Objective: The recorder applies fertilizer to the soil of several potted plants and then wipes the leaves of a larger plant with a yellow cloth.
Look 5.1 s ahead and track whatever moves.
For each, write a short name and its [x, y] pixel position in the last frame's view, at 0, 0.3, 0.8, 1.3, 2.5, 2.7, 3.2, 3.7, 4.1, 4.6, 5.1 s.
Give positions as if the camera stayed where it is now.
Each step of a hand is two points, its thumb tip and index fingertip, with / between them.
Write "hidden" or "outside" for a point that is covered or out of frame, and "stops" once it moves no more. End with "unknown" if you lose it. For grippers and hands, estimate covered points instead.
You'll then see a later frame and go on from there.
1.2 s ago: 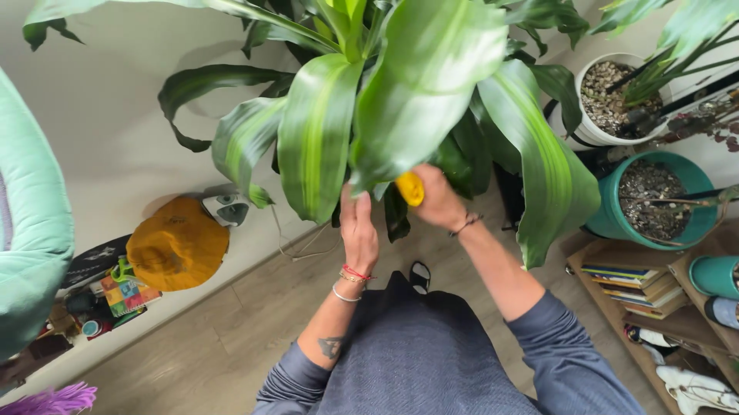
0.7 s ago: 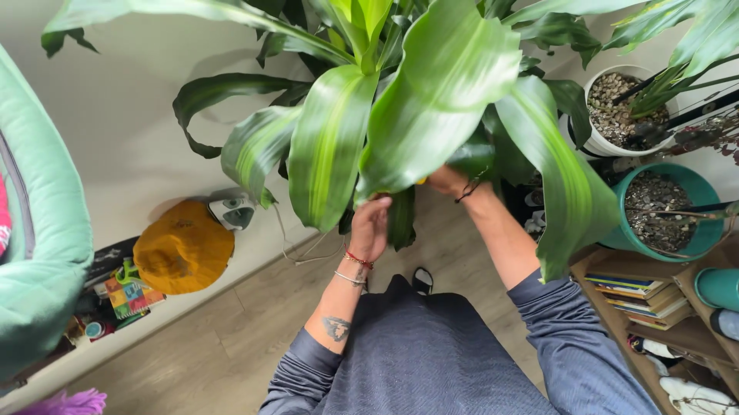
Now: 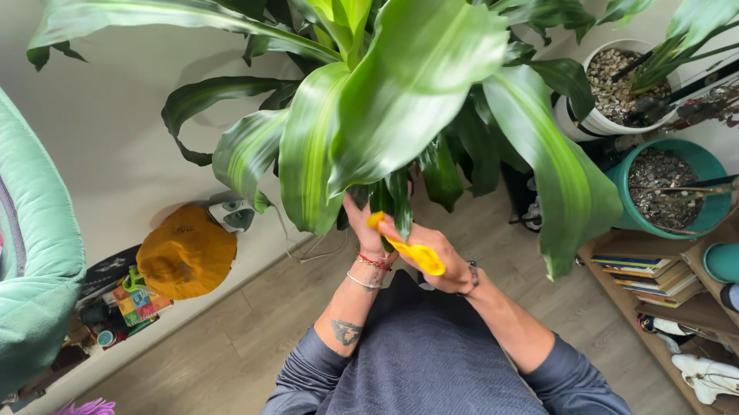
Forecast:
yellow cloth: [416, 252] [422, 200] [410, 256] [452, 209] [389, 169] [385, 208] [369, 155] [410, 257] [388, 227] [381, 225] [374, 223]
left hand: [344, 192]/[396, 181] [339, 194]/[386, 170] [335, 194]/[371, 170] [401, 190]/[388, 176] [385, 189]/[380, 179] [386, 190]/[382, 180] [365, 180]/[375, 160] [369, 183]/[381, 164] [375, 185]/[382, 168] [364, 208]/[363, 188] [335, 201]/[356, 187]
right hand: [403, 253]/[382, 224] [413, 199]/[398, 174] [401, 259]/[380, 229] [433, 205]/[420, 172] [394, 183]/[380, 156] [390, 217]/[374, 188] [400, 189]/[392, 163] [407, 257]/[398, 230] [384, 227]/[377, 205] [386, 182]/[378, 166] [379, 229]/[369, 202]

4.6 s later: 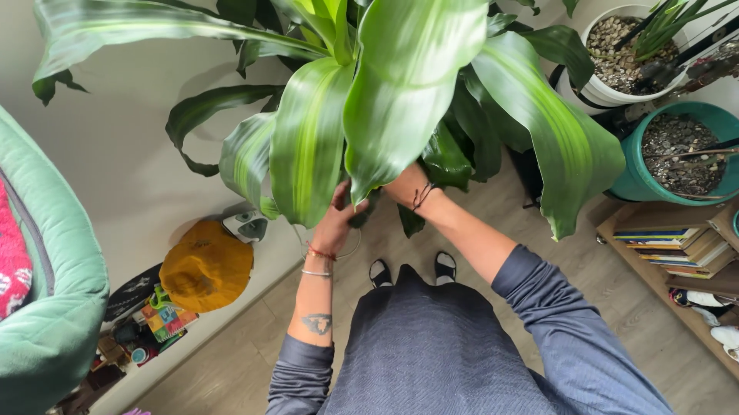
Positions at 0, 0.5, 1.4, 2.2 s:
yellow cloth: [375, 216] [367, 215] [368, 233] [500, 248]
left hand: [359, 201]/[357, 180] [326, 198]/[346, 181] [321, 202]/[355, 180] [334, 226]/[374, 207]
right hand: [377, 171]/[365, 156] [373, 221]/[358, 195] [371, 237]/[354, 198] [524, 218]/[476, 199]

